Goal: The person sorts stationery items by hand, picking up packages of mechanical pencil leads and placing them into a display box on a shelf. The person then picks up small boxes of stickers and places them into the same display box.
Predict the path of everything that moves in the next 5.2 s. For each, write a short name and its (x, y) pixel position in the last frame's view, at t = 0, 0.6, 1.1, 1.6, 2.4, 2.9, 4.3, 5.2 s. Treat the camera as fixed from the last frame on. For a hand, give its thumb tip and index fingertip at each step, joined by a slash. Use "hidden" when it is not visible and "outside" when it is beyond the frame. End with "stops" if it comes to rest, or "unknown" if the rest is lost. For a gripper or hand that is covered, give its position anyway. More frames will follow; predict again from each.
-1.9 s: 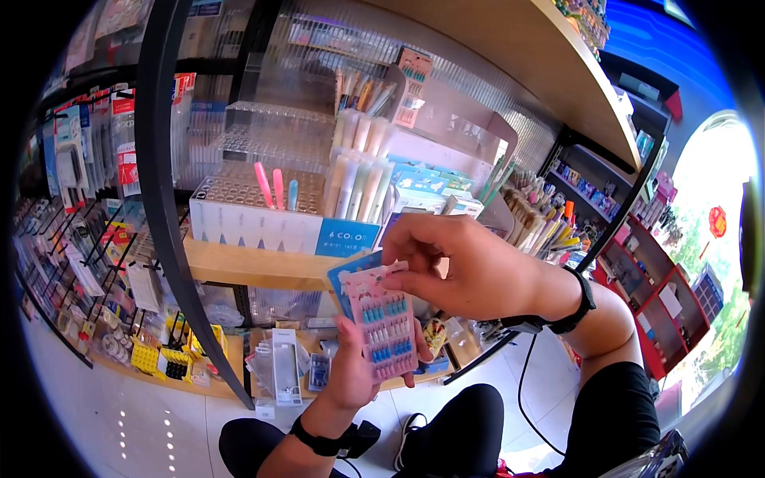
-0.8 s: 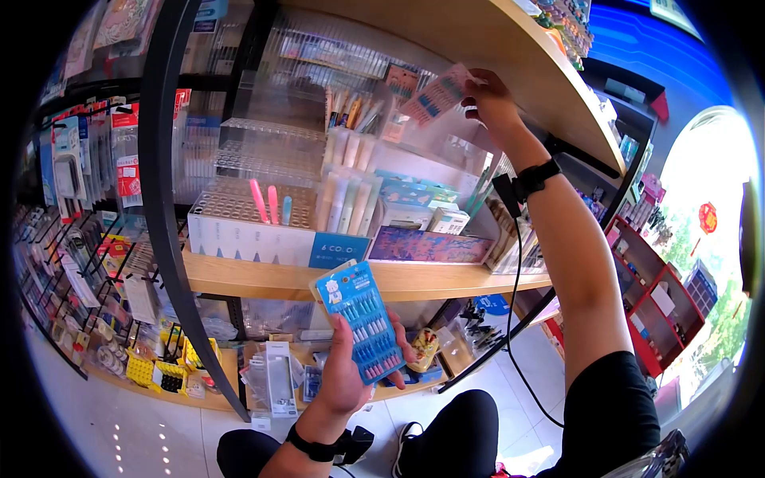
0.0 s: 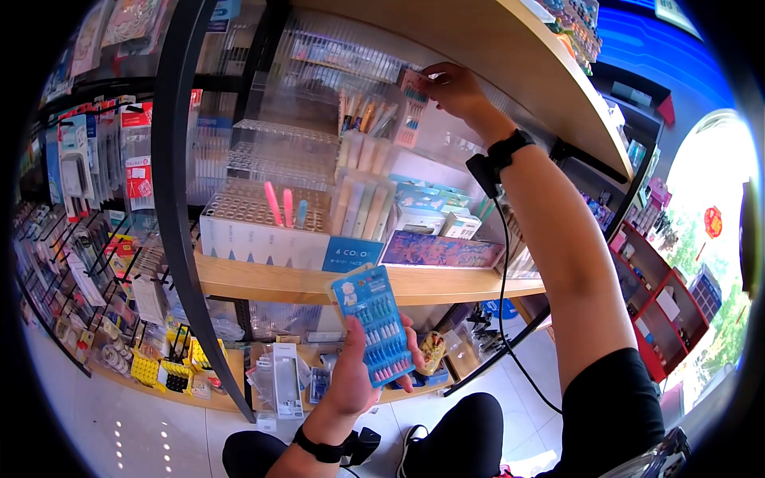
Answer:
blue blister card of pen nibs: (375, 327) (380, 329) (432, 276) (463, 92) (411, 109) (408, 111) hidden hidden
yellow blister card of pen nibs: hidden hidden (362, 325) (363, 323) (363, 323) (376, 327) (417, 111) (419, 121)
left hand: (343, 312)/(406, 320) (349, 318)/(411, 326) (361, 320)/(401, 314) (363, 315)/(398, 316) (369, 314)/(399, 318) (390, 328)/(413, 326) (446, 368)/(446, 354) (419, 381)/(416, 381)
right hand: (416, 83)/(424, 75) (387, 296)/(378, 262) (446, 230)/(428, 214) (494, 82)/(495, 74) (422, 82)/(426, 72) (408, 207)/(401, 191) (429, 86)/(428, 72) (423, 437)/(432, 435)

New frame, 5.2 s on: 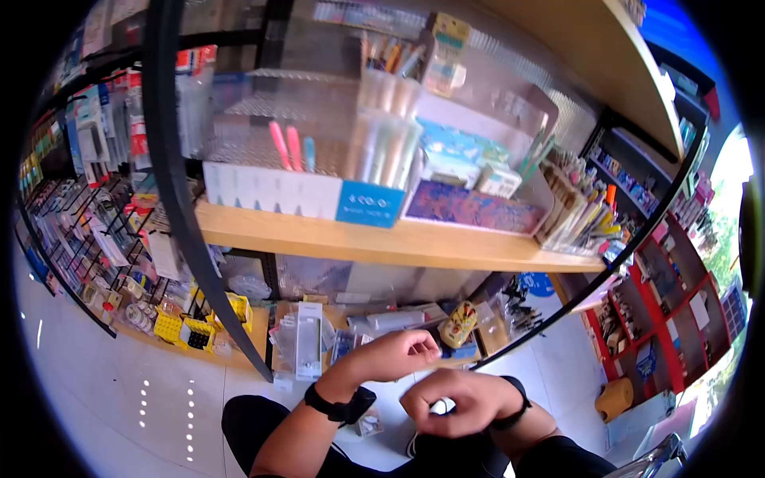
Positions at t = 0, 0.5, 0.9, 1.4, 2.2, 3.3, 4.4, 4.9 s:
white blister card of pen nibs: (367, 352) (367, 352) (367, 352) (366, 353) (395, 331) (421, 321) (420, 325) (421, 329)
left hand: (438, 356)/(435, 355) (393, 348)/(395, 348) (375, 353)/(359, 342) (371, 361)/(345, 342) (400, 339)/(393, 333) (421, 330)/(418, 318) (397, 308)/(411, 306) (412, 317)/(413, 313)
right hand: (425, 425)/(436, 424) (444, 333)/(451, 350) (450, 332)/(450, 338) (459, 331)/(459, 335) (458, 311)/(457, 306) (428, 320)/(420, 310) (431, 321)/(423, 313) (432, 323)/(425, 317)

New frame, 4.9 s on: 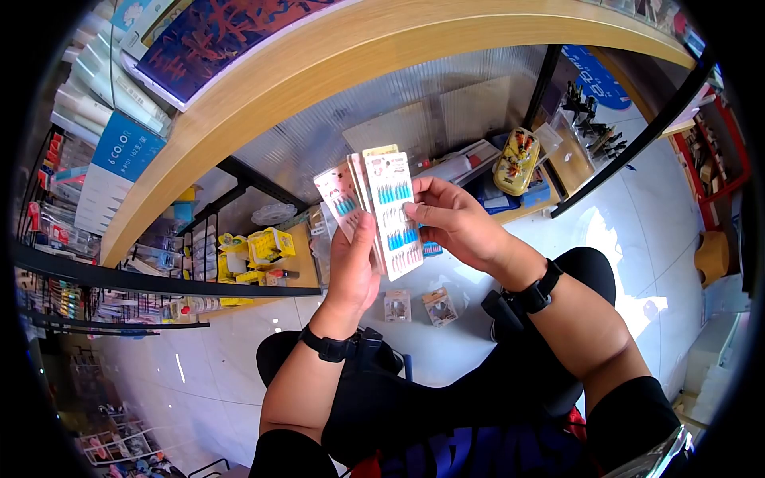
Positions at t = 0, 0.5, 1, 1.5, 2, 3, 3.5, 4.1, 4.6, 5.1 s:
white blister card of pen nibs: (396, 216) (398, 219) (401, 205) (404, 206) (401, 203) (388, 217) (414, 297) hidden hidden hidden
yellow blister card of pen nibs: (372, 197) hidden hidden hidden hidden hidden (368, 248) (419, 246) (380, 242) (341, 271)
left hand: (362, 209)/(382, 191) (369, 215)/(384, 191) (344, 209)/(378, 189) (343, 207)/(387, 189) (388, 236)/(387, 207) (347, 239)/(365, 195) (380, 305)/(395, 219) (410, 307)/(434, 210) (371, 292)/(396, 217) (332, 317)/(350, 229)
right hand: (408, 203)/(402, 193) (410, 204)/(403, 191) (415, 196)/(414, 181) (419, 191)/(416, 178) (416, 196)/(417, 181) (412, 198)/(415, 175) (453, 280)/(450, 200) unknown

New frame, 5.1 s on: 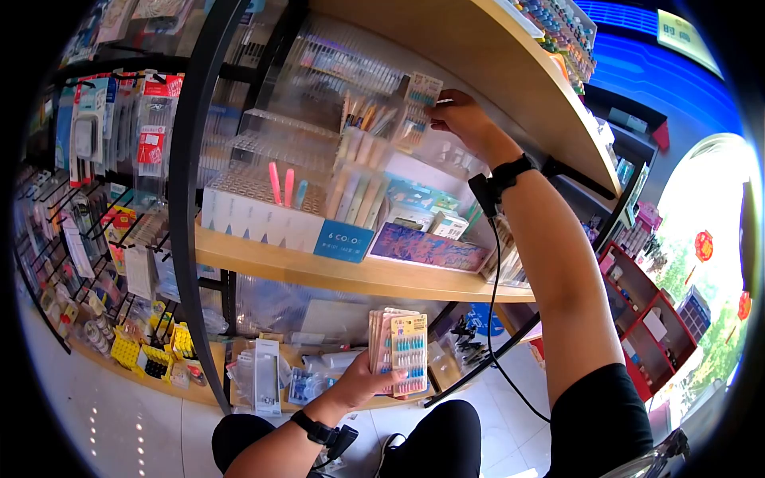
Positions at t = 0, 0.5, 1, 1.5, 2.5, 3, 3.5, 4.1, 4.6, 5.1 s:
yellow blister card of pen nibs: (409, 355) (415, 359) (411, 358) (402, 348) (465, 94) (427, 113) (413, 116) stops
pink blister card of pen nibs: hidden hidden hidden (365, 343) (365, 344) (366, 344) (372, 339) (373, 342) (377, 347) (381, 351)
left hand: (405, 371)/(409, 342) (411, 375)/(417, 351) (408, 373)/(412, 348) (400, 369)/(404, 337) (380, 358)/(382, 344) (381, 357)/(383, 347) (387, 351)/(389, 341) (387, 355)/(386, 343) (389, 368)/(390, 345) (367, 359)/(385, 341)
right hand: (426, 105)/(429, 98) (418, 123)/(426, 127) (424, 113)/(434, 118) (428, 342)/(423, 306) (488, 91)/(490, 87) (448, 105)/(452, 94) (427, 106)/(435, 95) (445, 100)/(459, 93) (391, 320)/(386, 283) (412, 328)/(404, 306)

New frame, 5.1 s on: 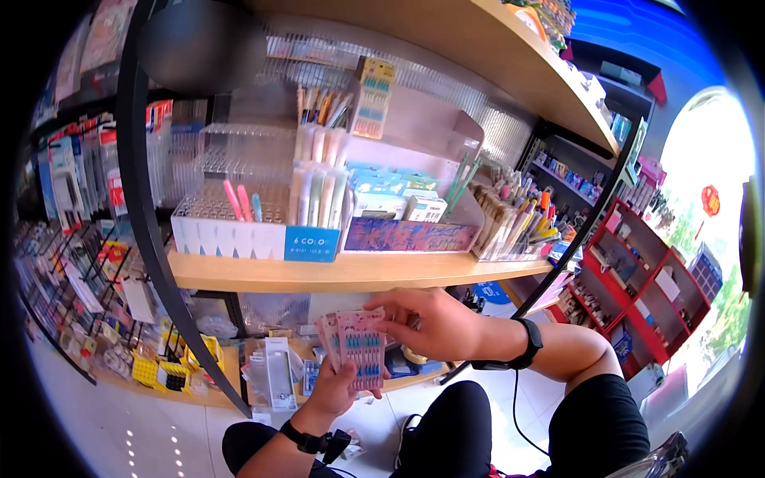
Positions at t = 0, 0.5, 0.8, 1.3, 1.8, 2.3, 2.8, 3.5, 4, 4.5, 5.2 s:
pink blister card of pen nibs: (362, 350) (442, 108) (411, 59) (387, 88) (377, 95) (372, 98) (372, 98) (372, 98) (372, 98) hidden hidden
white blister card of pen nibs: hidden (338, 351) (354, 350) (355, 352) (353, 353) (354, 353) (359, 354) (388, 249) (409, 71) (382, 94) (376, 98)
left hand: (347, 360)/(370, 337) (336, 354)/(358, 337) (356, 352)/(372, 350) (357, 352)/(370, 351) (355, 351)/(368, 351) (354, 351)/(369, 352) (376, 373)/(381, 354) (346, 367)/(358, 339) (356, 359)/(362, 343) stops
right hand: (385, 328)/(374, 306) (483, 110)/(487, 89) (444, 58)/(446, 45) (420, 67)/(422, 57) (396, 72)/(394, 64) (393, 75)/(403, 57) (381, 334)/(371, 306) (422, 228)/(418, 194) (437, 63)/(445, 50) (405, 67)/(409, 55) (418, 76)/(431, 52)

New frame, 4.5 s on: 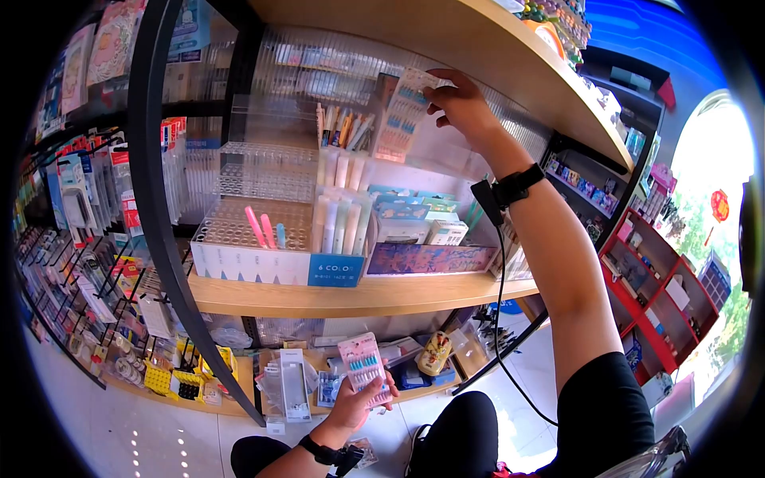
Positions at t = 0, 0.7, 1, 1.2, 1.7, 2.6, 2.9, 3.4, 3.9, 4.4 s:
pale pink blister card of pen nibs: (366, 370) (366, 371) (371, 379) (381, 373) (409, 356) (436, 352) (434, 347) (437, 347) (449, 349) (447, 343)
white blister card of pen nibs: hidden hidden hidden hidden (380, 356) (418, 359) (417, 352) (419, 353) (442, 357) (546, 206)
left hand: (379, 377)/(384, 360) (378, 377)/(384, 363) (336, 374)/(392, 365) (351, 365)/(393, 361) (404, 357)/(406, 348) (430, 371)/(414, 350) (582, 451)/(578, 454) (579, 442)/(565, 457) (459, 362)/(451, 329) (552, 206)/(554, 174)
right hand: (428, 88)/(430, 75) (443, 101)/(454, 74) (401, 398)/(412, 363) (393, 391)/(390, 370) (409, 370)/(404, 353) (444, 357)/(427, 350) (442, 353)/(428, 348) (444, 353)/(432, 348) (454, 360)/(444, 351) (451, 354)/(443, 344)

